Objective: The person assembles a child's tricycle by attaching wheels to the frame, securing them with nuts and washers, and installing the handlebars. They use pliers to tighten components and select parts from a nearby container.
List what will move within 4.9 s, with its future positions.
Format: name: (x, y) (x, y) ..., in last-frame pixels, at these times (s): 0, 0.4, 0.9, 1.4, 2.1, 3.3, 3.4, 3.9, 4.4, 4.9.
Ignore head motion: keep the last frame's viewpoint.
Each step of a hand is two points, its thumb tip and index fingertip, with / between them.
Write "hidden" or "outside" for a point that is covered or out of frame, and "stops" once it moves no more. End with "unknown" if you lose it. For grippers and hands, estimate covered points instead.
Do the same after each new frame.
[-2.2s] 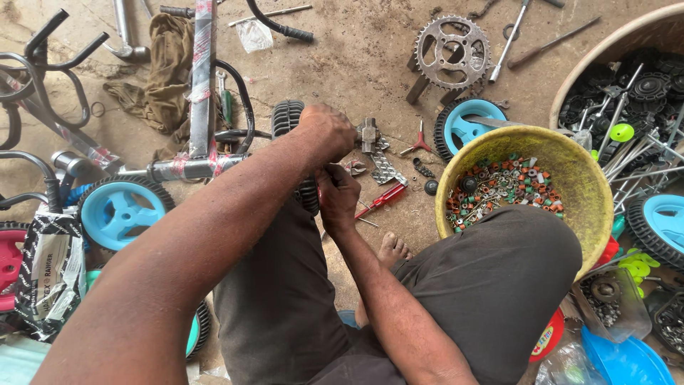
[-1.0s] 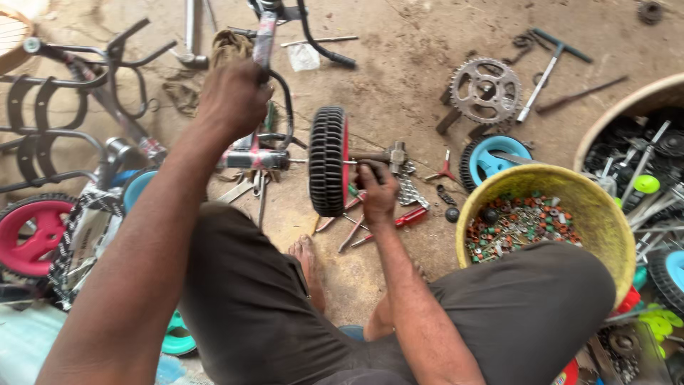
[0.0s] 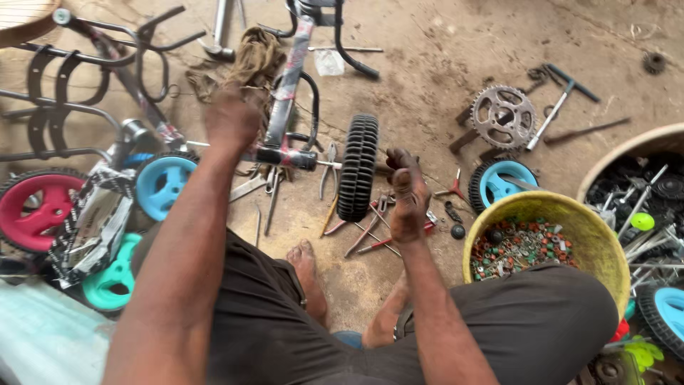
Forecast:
tricycle frame with wrapped metal tubes: (282, 105) (298, 108) (322, 101) (354, 90) (359, 84) (377, 89) (377, 89) (377, 89) (377, 89) (358, 105)
pink wheel with black tire: (358, 168) (374, 163) (417, 135) (461, 112) stops
left hand: (253, 96)/(238, 88) (199, 143)/(210, 146) (280, 146)/(277, 146) (339, 162)/(329, 166) (343, 171)/(327, 168) (487, 251)/(486, 237) (486, 251)/(487, 235) (506, 245)/(511, 231) (459, 164)/(461, 168) (280, 185)/(283, 179)
right hand: (397, 175)/(395, 154) (337, 195)/(372, 171) (408, 151)/(420, 127) (464, 132)/(477, 107) (481, 104)/(469, 121) (558, 299)/(559, 290) (565, 296)/(556, 288) (578, 285)/(568, 261) (462, 175)/(472, 156) (350, 176)/(348, 153)

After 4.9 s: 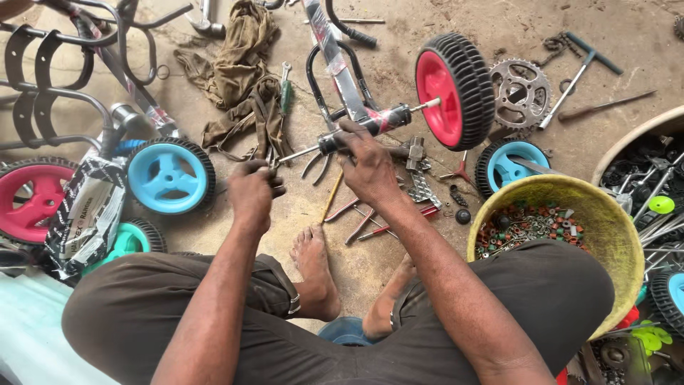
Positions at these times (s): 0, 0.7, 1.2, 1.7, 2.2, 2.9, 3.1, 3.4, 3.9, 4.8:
left hand: (265, 170)/(267, 164) (289, 161)/(282, 148) (308, 160)/(294, 128) (486, 230)/(498, 223) (481, 219)/(474, 208) (479, 206)/(472, 195) (483, 171)/(473, 173) (382, 144)/(386, 139) (295, 154)/(303, 161) (238, 166)/(247, 171)
right hand: (339, 156)/(335, 132) (340, 156)/(334, 128) (361, 159)/(356, 134) (591, 240)/(600, 230) (572, 246)/(571, 239) (556, 213)/(566, 224) (548, 157)/(558, 164) (385, 150)/(387, 141) (304, 168)/(298, 154) (327, 153)/(325, 135)

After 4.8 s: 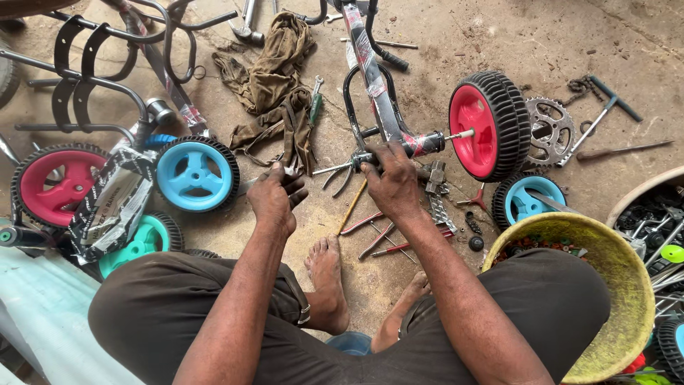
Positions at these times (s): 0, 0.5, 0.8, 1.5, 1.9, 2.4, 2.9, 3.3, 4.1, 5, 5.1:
tricycle frame with wrapped metal tubes: (378, 96) (377, 95) (378, 94) (375, 92) (371, 87) (385, 33) (372, 42) (356, 47) (354, 45) (362, 55) (364, 55)
pink wheel with black tire: (487, 126) (487, 126) (487, 126) (482, 122) (479, 118) (480, 103) (410, 142) (386, 160) (386, 160) (393, 166) (392, 166)
hammer with wooden handle: (427, 174) (427, 174) (427, 174) (427, 174) (427, 174) (427, 174) hidden hidden (439, 154) (437, 136) (437, 136)
left hand: (277, 164)/(284, 170) (296, 173)/(300, 174) (318, 173)/(321, 176) (313, 166)/(325, 167) (314, 161)/(325, 162) (292, 29)/(302, 26) outside/(429, 9) (404, 49)/(399, 66) (408, 49)/(407, 61) (416, 63)/(414, 72) (419, 65)/(415, 74)
right hand: (365, 165)/(367, 147) (363, 165)/(365, 152) (365, 165)/(364, 154) (443, 149)/(443, 124) (452, 131)/(443, 123) (443, 102)/(440, 92) (402, 130)/(400, 122) (424, 143)/(424, 134) (415, 183)/(413, 184) (416, 164)/(420, 158) (416, 163)/(420, 157)

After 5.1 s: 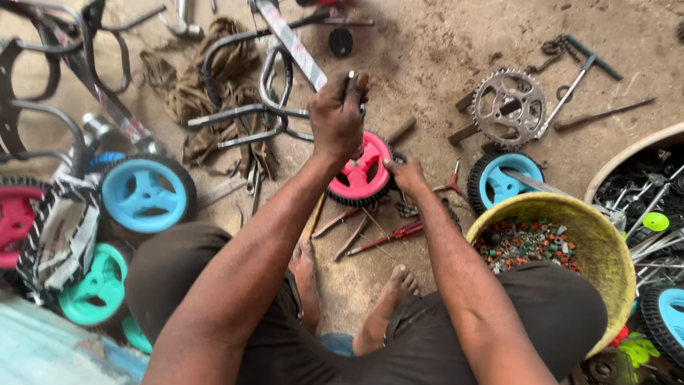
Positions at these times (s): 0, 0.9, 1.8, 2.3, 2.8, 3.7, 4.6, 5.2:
tricycle frame with wrapped metal tubes: (305, 62) (302, 59) (290, 57) (320, 62) stops
left hand: (362, 77)/(360, 85) (355, 79)/(352, 93) (354, 96)/(349, 86) (310, 74)/(285, 53) (538, 216)/(531, 199) (532, 228)/(531, 212) (520, 226)/(516, 210) (538, 208)/(529, 191)
right hand: (383, 162)/(388, 153) (382, 162)/(394, 152) (386, 136)/(393, 123) (418, 130)/(425, 107) (548, 265)/(545, 252) (517, 284)/(509, 264) (491, 273)/(486, 263) (571, 242)/(576, 237)

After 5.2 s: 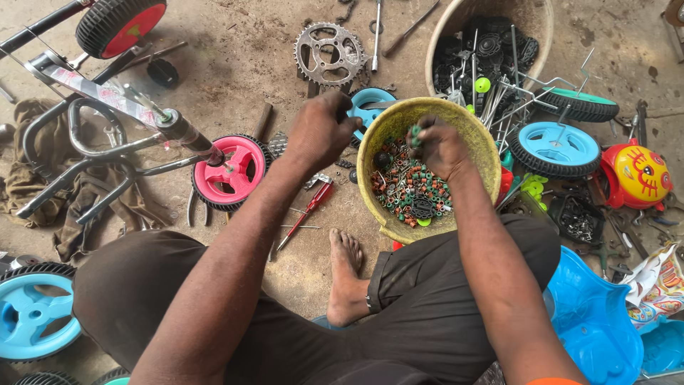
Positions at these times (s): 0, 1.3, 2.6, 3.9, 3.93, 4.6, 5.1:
pink wheel with black tire: outside outside outside outside outside (89, 82) (115, 98)
small green spacer: (415, 135) (115, 113) (115, 113) (115, 113) (115, 113) hidden hidden
left hand: (359, 120)/(348, 111) outside outside outside outside (35, 92)/(28, 75) (61, 108)/(28, 88)
right hand: (416, 134)/(418, 128) (141, 142)/(134, 108) (124, 226)/(114, 220) (129, 52)/(131, 60) (130, 37)/(129, 47) (131, 39)/(149, 44) (122, 66)/(127, 29)

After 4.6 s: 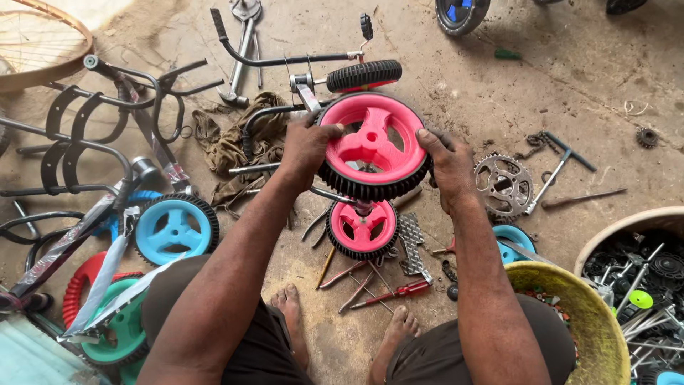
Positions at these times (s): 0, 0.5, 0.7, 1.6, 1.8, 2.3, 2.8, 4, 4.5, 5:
pink wheel with black tire: (371, 141) (372, 154) (374, 160) (376, 155) (374, 157) (372, 165) (373, 166) (366, 168) (369, 160) (375, 165)
left hand: (341, 130)/(338, 115) (341, 144)/(327, 118) (346, 144)/(331, 124) (344, 143)/(339, 117) (352, 139)/(353, 111) (340, 155)/(355, 120) (354, 151)/(361, 120) (360, 149)/(355, 123) (350, 142)/(360, 114) (349, 145)/(361, 119)
right hand: (420, 136)/(419, 138) (393, 141)/(410, 120) (398, 147)/(412, 130) (399, 146)/(412, 132) (395, 152)/(408, 123) (397, 156)/(403, 129) (395, 143)/(397, 138) (364, 163)/(369, 152) (371, 154)/(376, 153) (373, 160)/(373, 154)

